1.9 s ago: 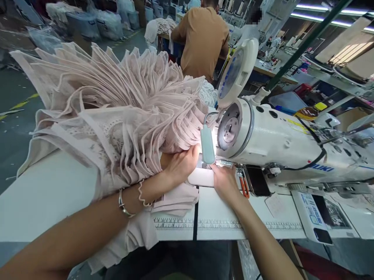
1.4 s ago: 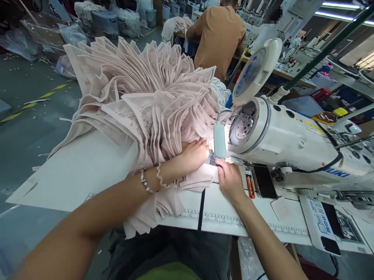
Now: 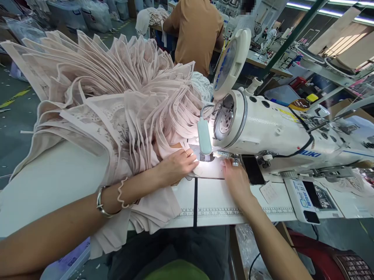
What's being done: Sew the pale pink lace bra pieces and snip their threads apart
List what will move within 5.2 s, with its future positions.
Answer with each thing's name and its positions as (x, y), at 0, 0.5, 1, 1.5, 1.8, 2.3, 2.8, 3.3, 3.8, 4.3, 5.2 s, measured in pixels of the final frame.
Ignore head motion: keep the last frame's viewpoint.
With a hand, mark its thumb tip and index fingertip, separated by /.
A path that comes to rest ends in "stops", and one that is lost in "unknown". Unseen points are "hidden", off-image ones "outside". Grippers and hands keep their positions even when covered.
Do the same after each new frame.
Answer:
pale pink lace bra piece: (202, 169) (198, 169) (189, 160) (187, 155) (186, 159) (185, 158) (182, 161) (182, 162) (183, 161) (183, 160) (199, 170)
left hand: (189, 163)/(192, 166) (185, 165)/(190, 165) (198, 170)/(198, 172) (191, 165)/(201, 165) (195, 172)/(204, 168) (198, 170)/(204, 166) (201, 171)/(202, 173) (201, 170)/(205, 168) (200, 168)/(204, 168) (199, 167)/(203, 167) (197, 160)/(195, 164)
right hand: (226, 167)/(221, 164) (213, 166)/(209, 169) (221, 165)/(216, 163) (209, 165)/(208, 164) (210, 164)/(207, 166) (207, 171)/(203, 162) (210, 165)/(203, 159) (215, 166)/(204, 157) (214, 164)/(203, 158) (213, 163)/(204, 161) (215, 166)/(203, 159)

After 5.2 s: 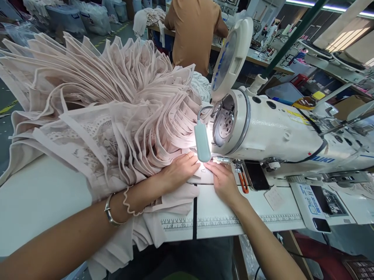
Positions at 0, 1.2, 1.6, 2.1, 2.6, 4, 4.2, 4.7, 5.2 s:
pale pink lace bra piece: (199, 176) (199, 175) (199, 176) (201, 175) (202, 176) (184, 146) (184, 146) hidden hidden
left hand: (197, 165)/(195, 169) (197, 169)/(196, 174) (196, 169)/(195, 174) (193, 170)/(199, 170) (197, 167)/(196, 169) (190, 153)/(195, 154) (188, 155)/(192, 157) (192, 166)/(192, 172) (194, 168)/(191, 176)
right hand: (216, 171)/(203, 164) (210, 171)/(206, 172) (214, 175)/(202, 173) (215, 174)/(203, 173) (216, 173)/(203, 168) (214, 166)/(207, 169) (218, 168)/(208, 167) (217, 169)/(205, 162) (216, 170)/(205, 163)

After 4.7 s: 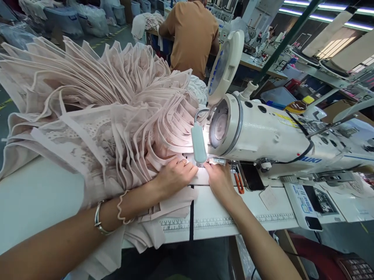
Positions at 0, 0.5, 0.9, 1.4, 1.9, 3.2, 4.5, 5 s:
pale pink lace bra piece: (199, 177) (200, 176) (200, 176) (200, 176) (206, 175) (202, 175) (183, 167) (182, 163)
left hand: (189, 167)/(189, 174) (191, 169)/(188, 177) (190, 169)/(189, 176) (189, 169)/(189, 176) (188, 170)/(192, 170) (193, 180)/(200, 174) (195, 181)/(202, 177) (192, 175)/(195, 177)
right hand: (213, 171)/(202, 164) (212, 171)/(202, 165) (212, 171)/(201, 166) (208, 168)/(201, 166) (227, 163)/(227, 162) (217, 173)/(214, 171) (204, 179)/(201, 169) (202, 176)/(200, 168)

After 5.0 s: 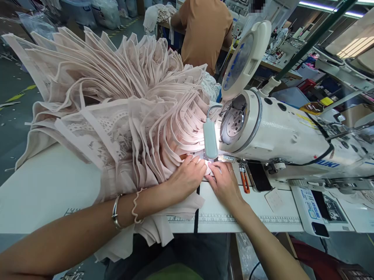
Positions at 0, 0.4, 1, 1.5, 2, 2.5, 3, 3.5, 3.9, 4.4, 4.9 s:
pale pink lace bra piece: (190, 158) (190, 163) (190, 162) (191, 161) (191, 161) (204, 173) (205, 173) (205, 175) (204, 174) (203, 168) (204, 169)
left hand: (200, 171)/(202, 173) (205, 177)/(211, 172) (204, 174)/(210, 169) (205, 172)/(209, 170) (205, 170)/(209, 168) (201, 164)/(204, 166) (204, 166)/(203, 168) (204, 164)/(204, 164) (201, 168)/(204, 170) (202, 173)/(197, 177) (201, 171)/(197, 177)
right hand: (209, 172)/(207, 164) (217, 169)/(207, 161) (220, 169)/(208, 161) (218, 167)/(208, 162) (218, 167)/(208, 165) (220, 168)/(207, 162) (220, 169)/(209, 162) (218, 168)/(211, 163) (212, 170)/(211, 171) (211, 169)/(210, 173) (213, 167)/(211, 175)

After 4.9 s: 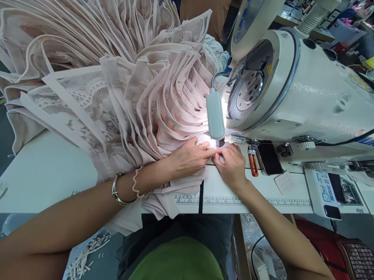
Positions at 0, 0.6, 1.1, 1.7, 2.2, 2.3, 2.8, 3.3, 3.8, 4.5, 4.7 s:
pale pink lace bra piece: (208, 152) (211, 156) (212, 157) (210, 157) (210, 157) (209, 157) (210, 155) (192, 126) (188, 131) (189, 120) (190, 122)
pale pink lace bra piece: hidden hidden hidden hidden hidden hidden hidden (204, 159) (212, 159) (199, 161) (202, 159)
left hand: (205, 155)/(201, 161) (207, 150)/(203, 155) (207, 150)/(203, 155) (201, 153)/(210, 151) (201, 151)/(210, 150) (202, 150)/(210, 150) (205, 147)/(211, 144) (203, 141)/(203, 145) (198, 147)/(198, 152) (205, 138)/(206, 138) (205, 138)/(206, 136)
right hand: (218, 150)/(215, 158) (220, 153)/(215, 154) (226, 158)/(212, 154) (224, 155)/(212, 155) (225, 155)/(213, 154) (225, 155)/(213, 154) (224, 154)/(212, 147) (226, 152)/(212, 142) (225, 145)/(217, 138) (227, 149)/(214, 140) (227, 150)/(214, 141)

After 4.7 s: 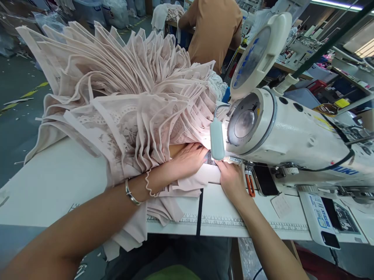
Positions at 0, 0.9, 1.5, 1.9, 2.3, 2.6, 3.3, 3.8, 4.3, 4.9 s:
pale pink lace bra piece: (193, 140) (192, 140) (193, 139) (192, 132) hidden hidden hidden hidden hidden hidden
pale pink lace bra piece: (202, 176) (204, 175) (204, 175) (198, 173) (190, 169) (201, 167) (209, 172) (218, 172) (211, 171) (211, 173)
left hand: (206, 156)/(207, 154) (205, 155)/(207, 153) (204, 152)/(208, 151) (201, 144)/(206, 145) (179, 196)/(172, 202) (194, 187)/(204, 183) (198, 161)/(202, 162) (207, 180)/(214, 174) (202, 172)/(207, 170) (202, 171)/(209, 169)
right hand: (226, 169)/(213, 159) (223, 168)/(212, 158) (223, 167)/(212, 157) (217, 165)/(213, 156) (210, 174)/(206, 176) (214, 174)/(216, 177) (247, 161)/(244, 157) (235, 172)/(233, 171) (225, 175)/(215, 171) (221, 173)/(218, 172)

